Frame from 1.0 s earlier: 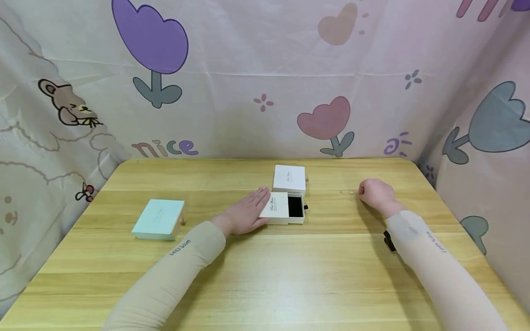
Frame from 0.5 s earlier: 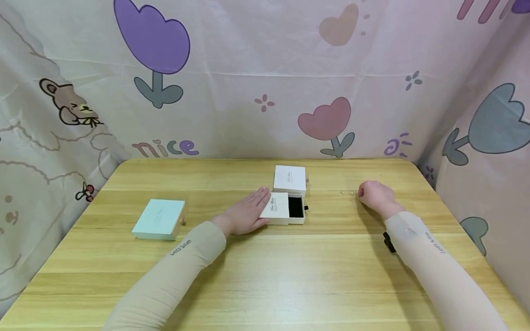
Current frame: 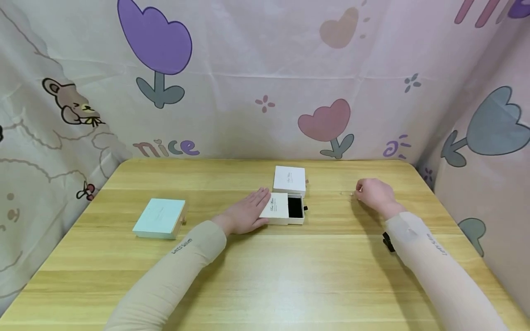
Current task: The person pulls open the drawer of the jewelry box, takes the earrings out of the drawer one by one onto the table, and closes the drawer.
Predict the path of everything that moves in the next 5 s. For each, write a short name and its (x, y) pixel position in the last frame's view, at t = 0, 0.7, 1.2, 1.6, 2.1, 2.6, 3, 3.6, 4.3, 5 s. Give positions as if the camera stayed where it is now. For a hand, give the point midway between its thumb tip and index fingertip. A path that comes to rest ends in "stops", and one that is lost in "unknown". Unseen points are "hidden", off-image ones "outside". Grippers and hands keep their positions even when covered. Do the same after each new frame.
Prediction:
small cream jewelry box with black pull tab: (280, 208) (280, 208) (280, 211) (279, 211) (278, 211) (275, 211) (274, 211) (274, 212) (261, 212) (254, 188)
right hand: (354, 193) (312, 204) (300, 212) (298, 211) (294, 211) (286, 211) (282, 219) (280, 219) (297, 205) (326, 206)

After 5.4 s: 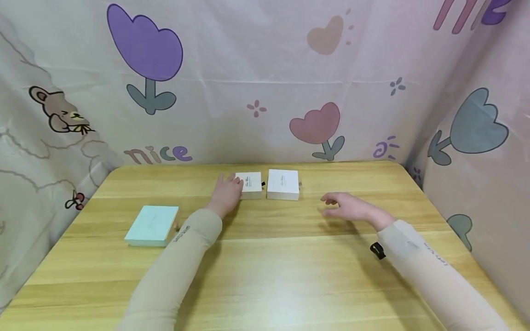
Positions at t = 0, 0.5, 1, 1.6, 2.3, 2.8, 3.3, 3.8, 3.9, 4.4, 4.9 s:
mint green jewelry box: (152, 225) (152, 225) (156, 226) (191, 223) (207, 220) (241, 222) (264, 218) (267, 217) stops
left hand: (237, 189) (234, 190) (153, 225) (194, 221) (201, 222) (233, 223) (256, 219) stops
right hand: (318, 207) (319, 208) (320, 210) (319, 211) (321, 210) (321, 210) (318, 211) (313, 210) (309, 211) (286, 215) (282, 215)

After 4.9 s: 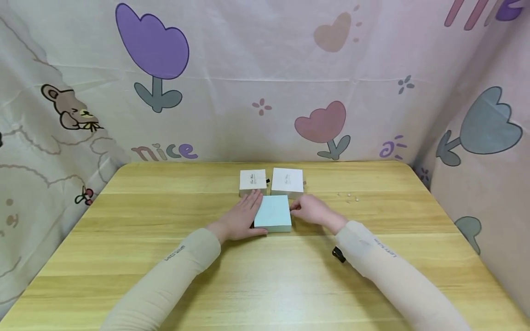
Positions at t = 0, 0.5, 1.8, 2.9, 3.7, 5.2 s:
pearl earring: hidden hidden hidden (299, 205) (299, 205) (317, 188)
right hand: (286, 214) (289, 216) (299, 216) (311, 214) (304, 201) (316, 187)

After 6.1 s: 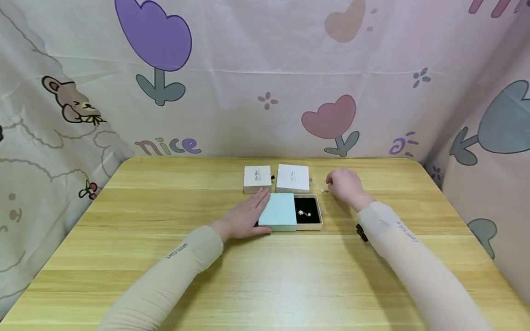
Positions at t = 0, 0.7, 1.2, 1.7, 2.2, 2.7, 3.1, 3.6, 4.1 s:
pearl earring: (303, 213) (303, 213) (303, 213) (308, 205) (331, 189) (332, 190) stops
right hand: (325, 185) (304, 215) (305, 218) (309, 207) (330, 186) (335, 190) (336, 189) (313, 208) (312, 212)

